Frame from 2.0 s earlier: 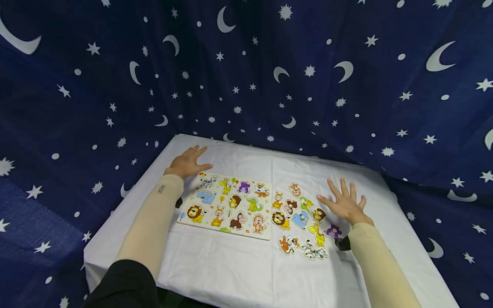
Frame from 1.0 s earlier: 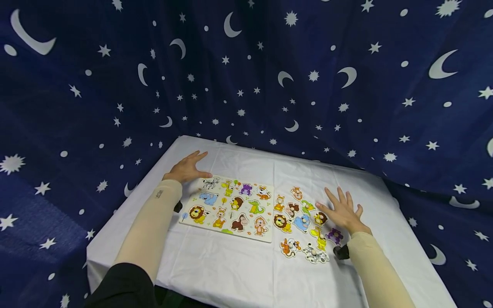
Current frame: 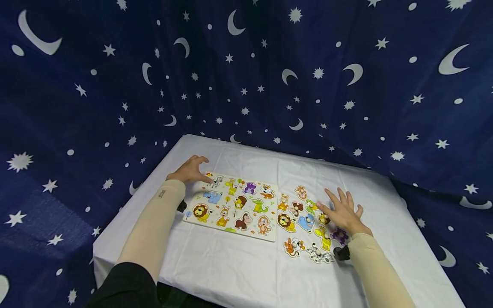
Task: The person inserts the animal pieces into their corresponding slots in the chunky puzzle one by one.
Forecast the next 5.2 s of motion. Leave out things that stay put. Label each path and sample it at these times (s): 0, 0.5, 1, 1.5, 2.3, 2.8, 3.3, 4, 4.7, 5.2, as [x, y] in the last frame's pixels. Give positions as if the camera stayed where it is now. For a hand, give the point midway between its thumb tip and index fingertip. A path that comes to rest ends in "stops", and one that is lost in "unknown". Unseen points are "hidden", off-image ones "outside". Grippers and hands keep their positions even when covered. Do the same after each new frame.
left hand: [214, 172] [214, 174] [214, 177] [214, 183] [211, 191] stops
right hand: [328, 197] [327, 198] [322, 198] [319, 198] [316, 203] [314, 203] [309, 204] [306, 205] [298, 210] [298, 213]

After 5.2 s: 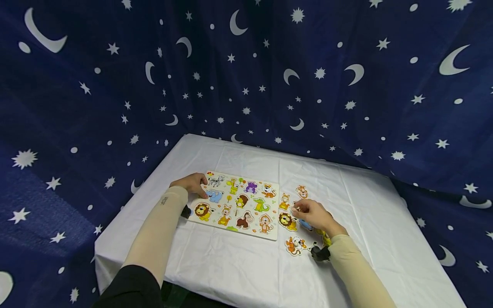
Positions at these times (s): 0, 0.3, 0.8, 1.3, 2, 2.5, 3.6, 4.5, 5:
right hand: [299, 212] [298, 216] [297, 217] [294, 220] stops

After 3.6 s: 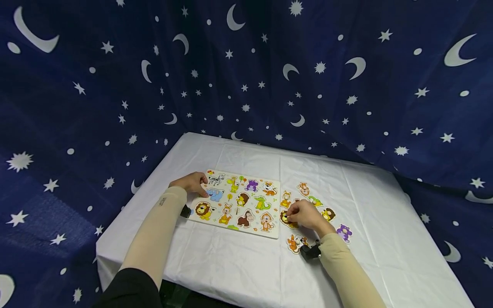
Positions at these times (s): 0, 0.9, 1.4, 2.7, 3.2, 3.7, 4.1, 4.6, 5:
lion puzzle piece: [287, 219] [288, 219] [288, 219] [278, 215] [275, 215] [269, 214] [266, 213] [258, 213] [256, 214]
right hand: [294, 221] [293, 221] [293, 220] [283, 215] [279, 215] [275, 214] [271, 214] [263, 214] [259, 214]

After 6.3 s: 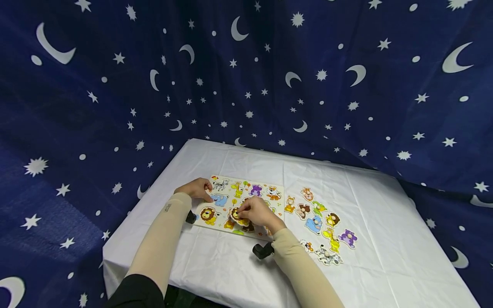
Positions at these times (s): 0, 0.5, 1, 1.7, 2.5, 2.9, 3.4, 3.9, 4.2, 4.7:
lion puzzle piece: [240, 216] [237, 217] [231, 217] [225, 217] [219, 219] [215, 217] [213, 218] [210, 217] stops
right hand: [242, 217] [239, 217] [233, 218] [227, 218] [222, 218] [217, 218] [215, 218] [213, 217] [212, 217] [209, 219]

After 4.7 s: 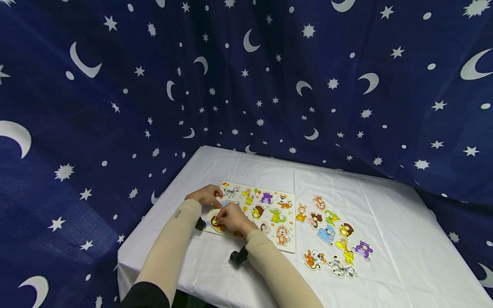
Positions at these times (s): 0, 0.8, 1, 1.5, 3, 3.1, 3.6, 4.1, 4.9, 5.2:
right hand: [220, 224] [221, 224] [221, 224] [222, 224] [229, 219] [230, 218] [236, 219] [242, 220] [255, 219] [259, 219]

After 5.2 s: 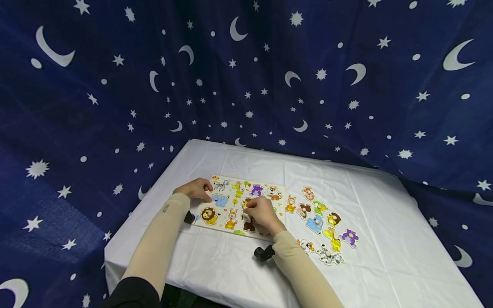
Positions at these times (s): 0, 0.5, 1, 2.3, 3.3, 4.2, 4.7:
right hand: [249, 212] [261, 210] [268, 213] [287, 219] [302, 224] [311, 231] [318, 236]

